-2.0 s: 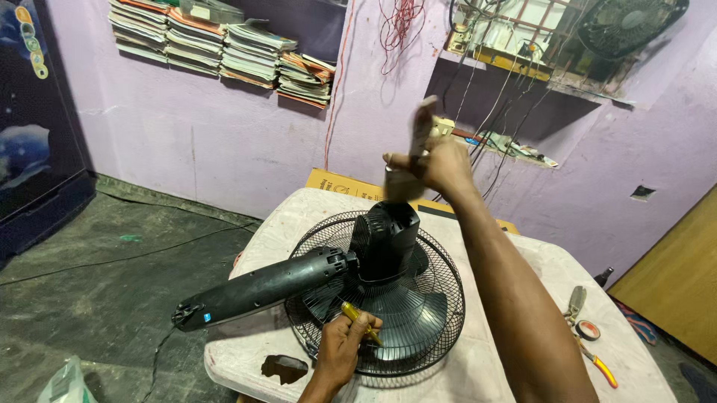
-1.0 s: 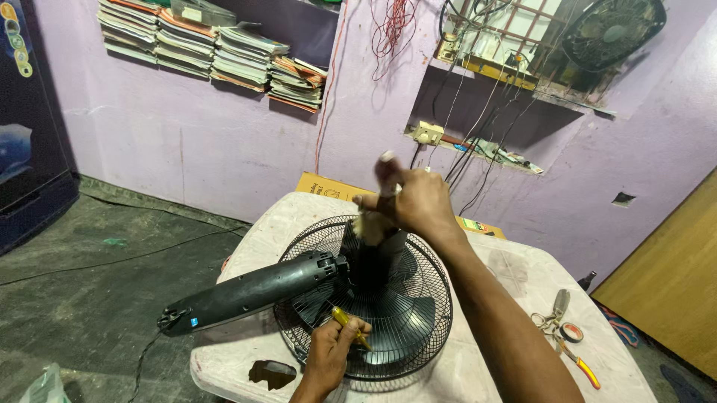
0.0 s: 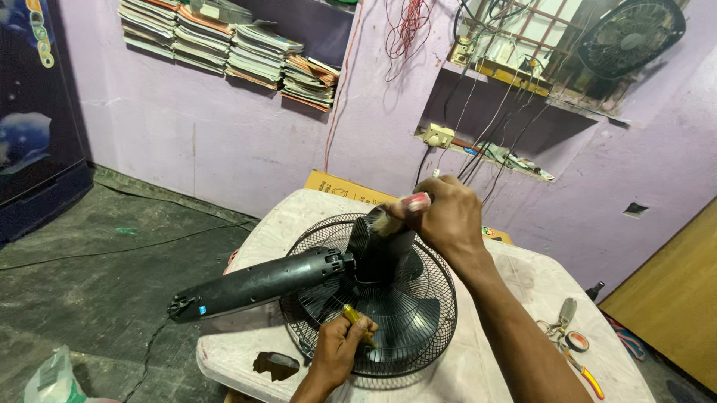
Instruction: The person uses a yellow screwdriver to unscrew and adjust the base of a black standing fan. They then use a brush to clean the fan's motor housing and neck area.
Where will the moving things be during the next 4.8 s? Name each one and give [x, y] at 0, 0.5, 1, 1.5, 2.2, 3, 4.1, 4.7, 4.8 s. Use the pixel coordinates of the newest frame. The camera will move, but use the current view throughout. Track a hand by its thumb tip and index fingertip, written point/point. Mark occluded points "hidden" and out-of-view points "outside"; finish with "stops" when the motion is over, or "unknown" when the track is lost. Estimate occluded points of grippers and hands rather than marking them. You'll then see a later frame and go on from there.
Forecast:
paintbrush with red and white handle: [400, 212] [383, 209] [373, 201] [374, 194] [426, 194] [430, 190] [390, 160] [386, 169] [387, 165]
right hand: [388, 203]/[418, 192] [400, 205]/[396, 190] [353, 206]/[389, 194] [354, 195]/[387, 182] [407, 197]/[444, 201] [411, 206]/[448, 204] [377, 175]/[410, 169] [362, 182]/[396, 183] [359, 168]/[374, 174]

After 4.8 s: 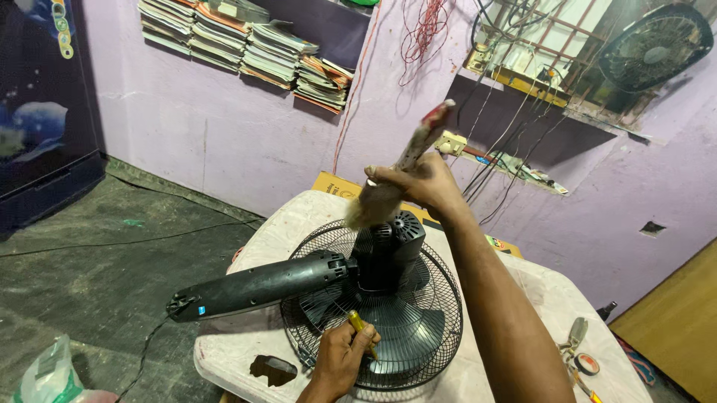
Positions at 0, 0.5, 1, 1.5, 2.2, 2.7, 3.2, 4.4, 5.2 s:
paintbrush with red and white handle: [398, 170] [357, 220] [324, 277] [319, 270] [323, 236] [367, 276] [349, 276] [386, 297] [398, 288]
yellow screwdriver: [360, 328] [362, 326] hidden hidden [362, 331] [362, 334] [367, 333] [363, 330] [373, 354]
left hand: [371, 325]/[375, 338] [372, 323]/[377, 336] [373, 330]/[371, 339] [371, 331]/[372, 345] [372, 330]/[376, 339] [372, 331]/[376, 340] [371, 335]/[378, 337] [375, 333]/[378, 338] [384, 361]/[380, 354]
right hand: [369, 172]/[384, 178] [336, 236]/[381, 223] [339, 271]/[342, 254] [342, 263]/[342, 246] [350, 233]/[350, 223] [335, 293]/[343, 263] [332, 288]/[347, 260] [372, 308]/[382, 289] [380, 301]/[378, 279]

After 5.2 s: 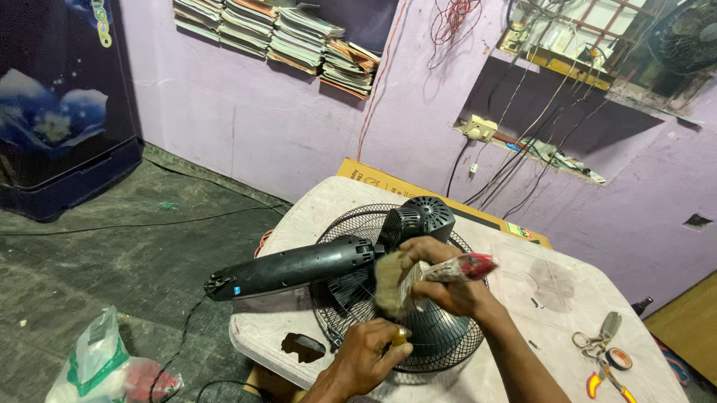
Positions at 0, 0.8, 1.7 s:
paintbrush with red and white handle: [426, 275] [405, 265] [389, 246]
right hand: [407, 287]/[405, 265] [384, 276]/[390, 244] [371, 246]/[372, 211]

